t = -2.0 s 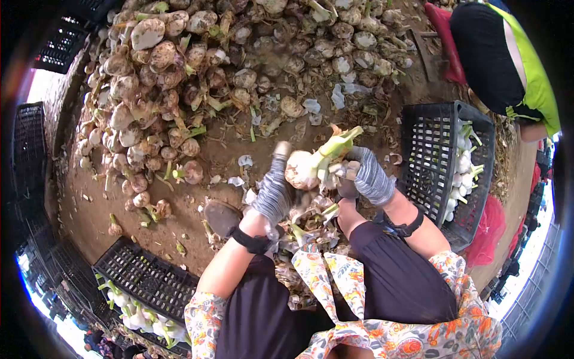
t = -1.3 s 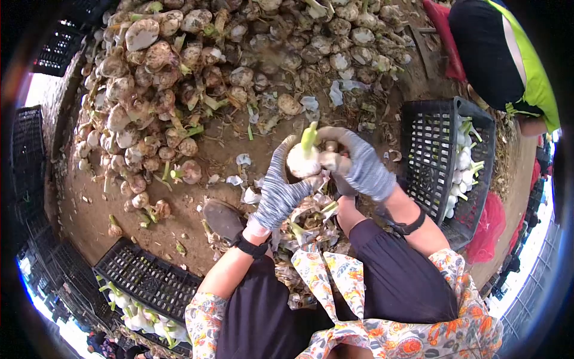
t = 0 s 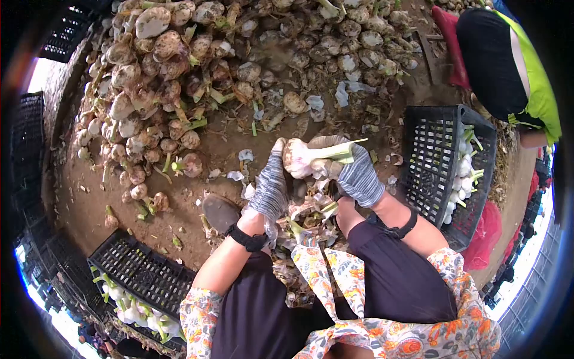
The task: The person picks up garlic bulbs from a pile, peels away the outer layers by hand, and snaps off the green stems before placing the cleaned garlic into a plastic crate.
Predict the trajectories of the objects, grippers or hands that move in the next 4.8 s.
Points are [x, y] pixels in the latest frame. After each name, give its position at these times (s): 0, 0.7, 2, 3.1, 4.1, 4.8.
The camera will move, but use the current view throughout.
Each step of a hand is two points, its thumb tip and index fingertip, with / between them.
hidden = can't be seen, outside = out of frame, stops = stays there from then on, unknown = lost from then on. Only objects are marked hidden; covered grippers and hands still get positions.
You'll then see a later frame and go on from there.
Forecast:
garlic bulb with green stem: [299, 158] [296, 148] [305, 166] [291, 167] [305, 165] [291, 159]
left hand: [282, 141]/[307, 157] [292, 151]/[286, 130] [300, 168]/[302, 141] [277, 145]/[300, 157] [298, 163]/[293, 150] [272, 152]/[284, 142]
right hand: [318, 164]/[312, 145] [318, 164]/[314, 154] [316, 159]/[317, 148] [326, 174]/[318, 161] [338, 150]/[329, 146] [337, 173]/[337, 145]

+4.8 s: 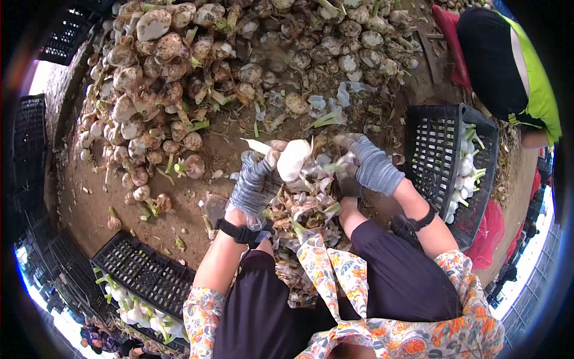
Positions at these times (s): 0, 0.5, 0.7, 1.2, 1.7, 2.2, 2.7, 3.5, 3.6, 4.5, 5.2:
garlic bulb with green stem: [293, 160] [289, 148] [295, 154] [303, 152] [310, 157] [312, 156] [310, 154] [302, 152] [301, 153] [301, 162] [306, 162]
left hand: [274, 153]/[286, 143] [269, 144]/[281, 137] [279, 150]/[293, 145] [284, 144]/[286, 149] [292, 143]/[288, 147] [299, 148]/[294, 148] [299, 150]/[291, 148] [285, 145]/[280, 148] [286, 144]/[281, 150] [286, 145]/[283, 160] [297, 145]/[296, 144]
right hand: [339, 173]/[338, 145] [327, 202]/[316, 193] [326, 145]/[321, 136] [332, 147]/[330, 142] [320, 155]/[322, 145] [326, 149]/[325, 139] [323, 152]/[325, 145] [312, 159]/[317, 141] [313, 160]/[321, 143] [334, 143]/[333, 134] [329, 150]/[318, 151]

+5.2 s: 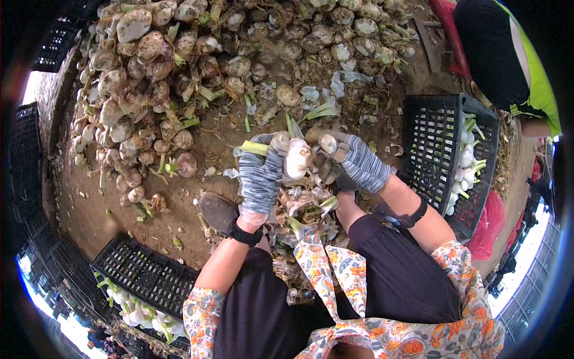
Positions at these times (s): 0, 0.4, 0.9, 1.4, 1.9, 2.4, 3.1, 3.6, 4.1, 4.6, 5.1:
garlic bulb with green stem: [298, 158] [300, 163] [302, 166] [305, 162] [285, 158] [276, 157] [258, 163] [160, 286] [131, 326] [113, 296] [101, 285]
garlic bulb with green stem: [288, 94] [288, 94] [288, 94] [288, 94] [288, 94] [288, 94] [288, 94] [288, 94] [302, 120] [314, 144] [282, 165]
left hand: [287, 141]/[287, 139] [288, 148]/[285, 141] [288, 151]/[287, 143] [295, 147]/[292, 141] [256, 133]/[277, 136] [259, 136]/[275, 139] [239, 143]/[261, 147] [138, 279]/[149, 271] [128, 338]/[127, 330] [127, 301]/[118, 299] [302, 199]/[266, 135]
right hand: [321, 145]/[311, 146] [309, 157]/[302, 147] [308, 159]/[308, 147] [332, 141]/[333, 131] [309, 158]/[313, 137] [308, 162]/[306, 150] [322, 180]/[318, 163] [312, 117]/[300, 102] [314, 88]/[308, 77] [322, 135]/[318, 128] [296, 151]/[292, 134]

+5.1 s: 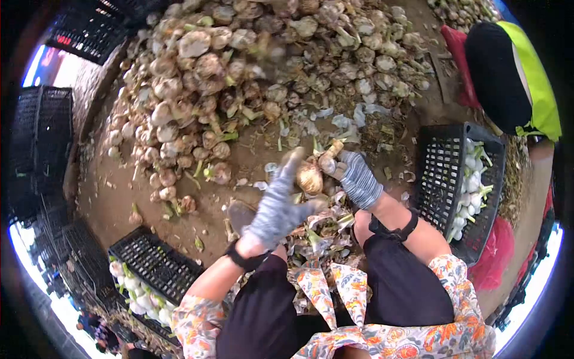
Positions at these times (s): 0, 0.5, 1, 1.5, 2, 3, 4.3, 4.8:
garlic bulb with green stem: [309, 178] [311, 173] [319, 174] [327, 174] [306, 152] [277, 187] [258, 160] [248, 147]
garlic bulb with green stem: hidden hidden hidden hidden hidden hidden [234, 9] [223, 86]
left hand: [323, 205]/[301, 151] [304, 165]/[303, 148] [305, 157]/[316, 154] [315, 177]/[312, 163] [289, 156]/[299, 149] [268, 164]/[274, 166] [252, 138]/[251, 132] [237, 128]/[231, 109]
right hand: [321, 167]/[319, 154] [337, 179]/[332, 167] [341, 176]/[331, 162] [362, 146]/[345, 145] [363, 169]/[358, 155] [276, 107]/[268, 89] [230, 10]/outside [231, 102]/[226, 74]

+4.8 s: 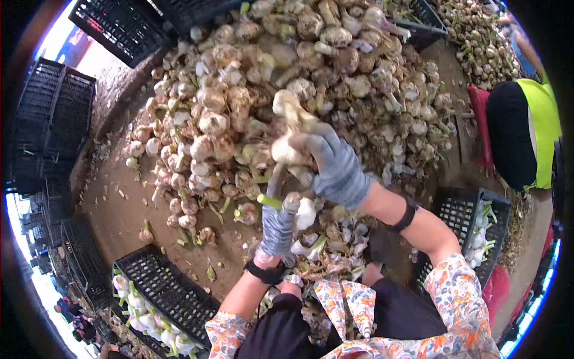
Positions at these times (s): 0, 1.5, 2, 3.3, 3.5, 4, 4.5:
garlic bulb with green stem: [304, 213] [328, 238] [324, 234] [320, 233] [321, 234] hidden hidden
garlic bulb with green stem: [290, 149] [334, 208] [346, 209] [338, 216] stops
left hand: [299, 195]/[286, 167] [345, 220]/[335, 193] [339, 211]/[328, 192] [326, 216]/[325, 201] [330, 219]/[328, 203] [331, 222]/[333, 209] [330, 230]/[337, 216]
right hand: [294, 167]/[296, 139] [355, 215]/[352, 212] [360, 222]/[354, 218] [362, 200]/[350, 204] [355, 205]/[341, 203] [353, 220]/[353, 205] [365, 209]/[366, 200]

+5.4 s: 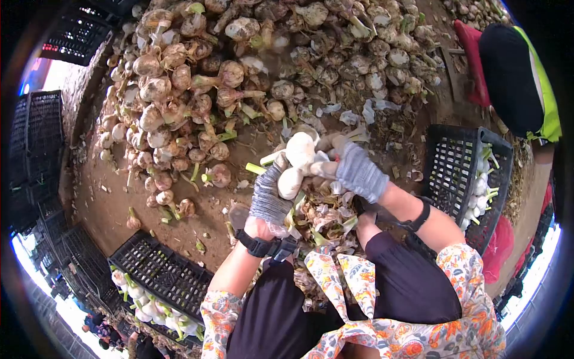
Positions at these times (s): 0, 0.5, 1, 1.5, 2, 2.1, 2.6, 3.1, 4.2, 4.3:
garlic bulb with green stem: [290, 183] [285, 197] [162, 340] hidden hidden hidden hidden hidden hidden hidden
garlic bulb with green stem: [300, 149] [296, 166] [143, 333] hidden hidden hidden hidden hidden hidden hidden
small garlic bulb with green stem: hidden hidden hidden [298, 182] [298, 182] [298, 182] [312, 176] [334, 175] [330, 185] [331, 182]
left hand: [280, 158]/[293, 152] [274, 175]/[287, 170] [148, 343]/[146, 342] [164, 322]/[154, 326] [258, 269]/[261, 251] [284, 223]/[306, 203] [333, 195]/[316, 160] [351, 197]/[334, 162] [313, 168]/[339, 170] [324, 173]/[336, 163]
right hand: [316, 164]/[317, 154] [314, 168]/[313, 160] [348, 190]/[344, 187] [390, 235]/[388, 231] [407, 224]/[405, 215] [381, 226]/[378, 215] [339, 182]/[335, 165] [353, 175]/[348, 162] [372, 172]/[354, 170] [371, 167]/[354, 159]

